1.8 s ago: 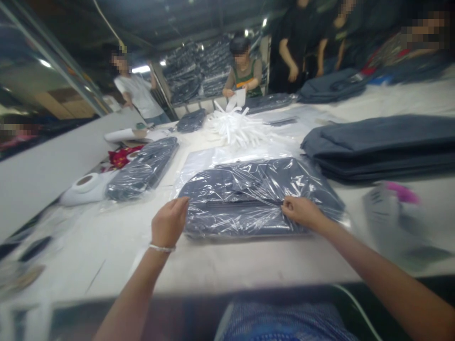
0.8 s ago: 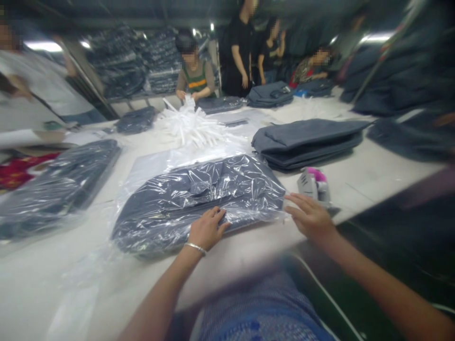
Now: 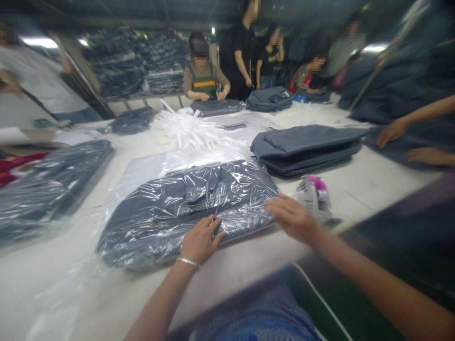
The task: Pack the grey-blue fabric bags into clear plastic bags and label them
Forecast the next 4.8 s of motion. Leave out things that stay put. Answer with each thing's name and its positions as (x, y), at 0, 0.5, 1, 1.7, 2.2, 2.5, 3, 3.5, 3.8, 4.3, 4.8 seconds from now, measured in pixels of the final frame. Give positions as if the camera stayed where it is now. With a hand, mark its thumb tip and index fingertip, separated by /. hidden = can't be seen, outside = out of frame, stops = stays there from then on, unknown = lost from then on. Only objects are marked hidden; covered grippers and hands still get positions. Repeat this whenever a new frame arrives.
grey-blue bag in clear plastic: (189, 212) (187, 213) (186, 214) (182, 214) (187, 214) (188, 214) (195, 212) (213, 205) (215, 204) stops
left hand: (223, 232)/(221, 220) (222, 231)/(220, 219) (222, 232)/(220, 219) (222, 232)/(220, 219) (223, 234)/(221, 220) (223, 234)/(221, 220) (224, 234)/(222, 220) (168, 244)/(168, 230) (131, 260)/(129, 258) (140, 243)/(137, 244) (137, 238)/(133, 248)
right hand: (277, 209)/(268, 201) (332, 209)/(331, 207) (346, 222)/(344, 221) (346, 245)/(340, 240) (264, 206)/(270, 203) (259, 202)/(262, 198) (252, 175)/(254, 174) (230, 223)/(225, 203) stops

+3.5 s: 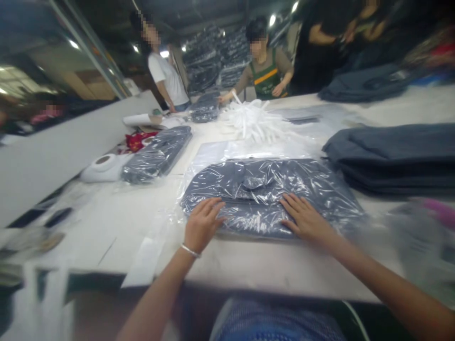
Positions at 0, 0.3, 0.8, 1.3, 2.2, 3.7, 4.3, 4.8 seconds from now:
grey-blue bag in clear plastic: (269, 197) (271, 197) (271, 198) (271, 198) (270, 196) (243, 196) (268, 197) (262, 201)
left hand: (226, 217)/(227, 206) (200, 218)/(198, 216) (204, 209)/(201, 208) (203, 204)/(198, 210) (204, 204)/(195, 208) (203, 203)/(193, 209) (205, 205)/(196, 209) (206, 207)/(198, 210)
right hand: (282, 221)/(279, 199) (282, 221)/(279, 199) (284, 221)/(280, 200) (284, 219)/(280, 200) (282, 217)/(279, 199) outside (335, 274)/(330, 269) (211, 208)/(212, 206)

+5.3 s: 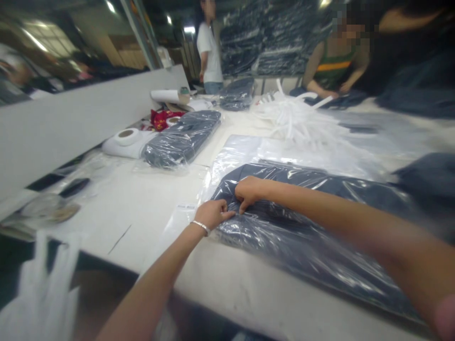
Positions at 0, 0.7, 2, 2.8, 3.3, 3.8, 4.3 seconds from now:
grey-blue bag in clear plastic: (309, 225) (319, 226) (318, 148) (303, 202) (322, 233) (317, 238) (317, 238)
white label backing sheet: (177, 224) (177, 224) (177, 224) (177, 224) (177, 224) (170, 244) (158, 255)
left hand: (234, 213)/(224, 214) (233, 210)/(224, 212) (314, 182)/(278, 181) unknown
right hand: (241, 210)/(249, 202) (301, 280)/(286, 278) (352, 187)/(319, 178) (300, 144)/(302, 129) (250, 218)/(242, 207) (179, 220)/(188, 207) (181, 218)/(184, 215)

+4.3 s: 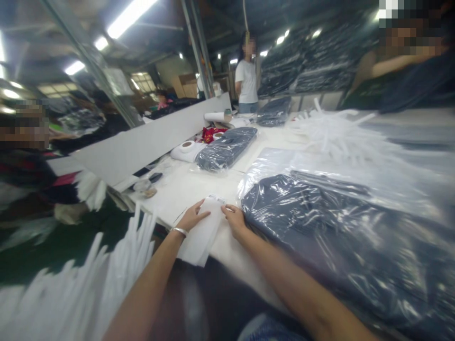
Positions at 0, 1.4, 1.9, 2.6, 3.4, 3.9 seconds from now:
small white label sticker: (215, 199) (221, 208) (251, 215) (354, 239) (382, 213) (365, 217)
white label backing sheet: (201, 233) (206, 242) (204, 225) (199, 222) stops
left hand: (211, 212)/(207, 199) (219, 206)/(215, 196) (200, 194)/(194, 191) (306, 234)/(309, 215) (357, 214)/(349, 199) (341, 220)/(341, 203)

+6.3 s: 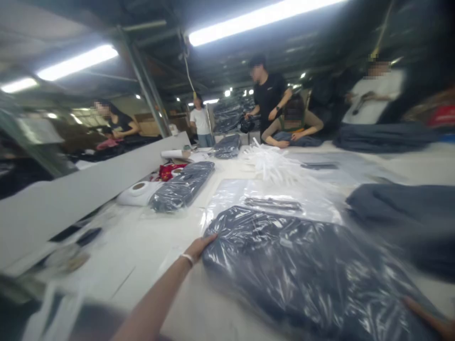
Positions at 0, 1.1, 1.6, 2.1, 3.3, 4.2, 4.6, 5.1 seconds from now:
grey-blue bag in clear plastic: (306, 270) hidden (184, 177) stops
grey-blue fabric bag with handles and black tag: (409, 208) (409, 208) (441, 210) outside (306, 230) (324, 324) (314, 310) (306, 295)

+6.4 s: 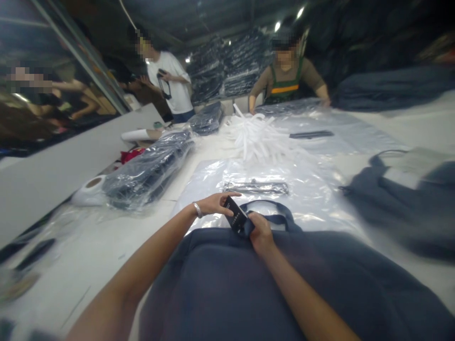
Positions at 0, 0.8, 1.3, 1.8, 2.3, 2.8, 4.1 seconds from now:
grey-blue fabric bag with handles and black tag: (277, 286) (289, 320) (296, 327) (279, 310) (288, 325) (286, 310) (273, 307)
left hand: (233, 215)/(241, 195) (227, 260)/(218, 241) (245, 280)/(249, 259) (251, 262)/(254, 243) (247, 263)/(253, 244) (234, 267)/(235, 247) outside/(276, 304)
right hand: (251, 214)/(249, 221) (250, 257)/(250, 244) (260, 244)/(254, 229) (248, 200)/(243, 201) (270, 332)/(258, 309) (266, 331)/(257, 302) outside

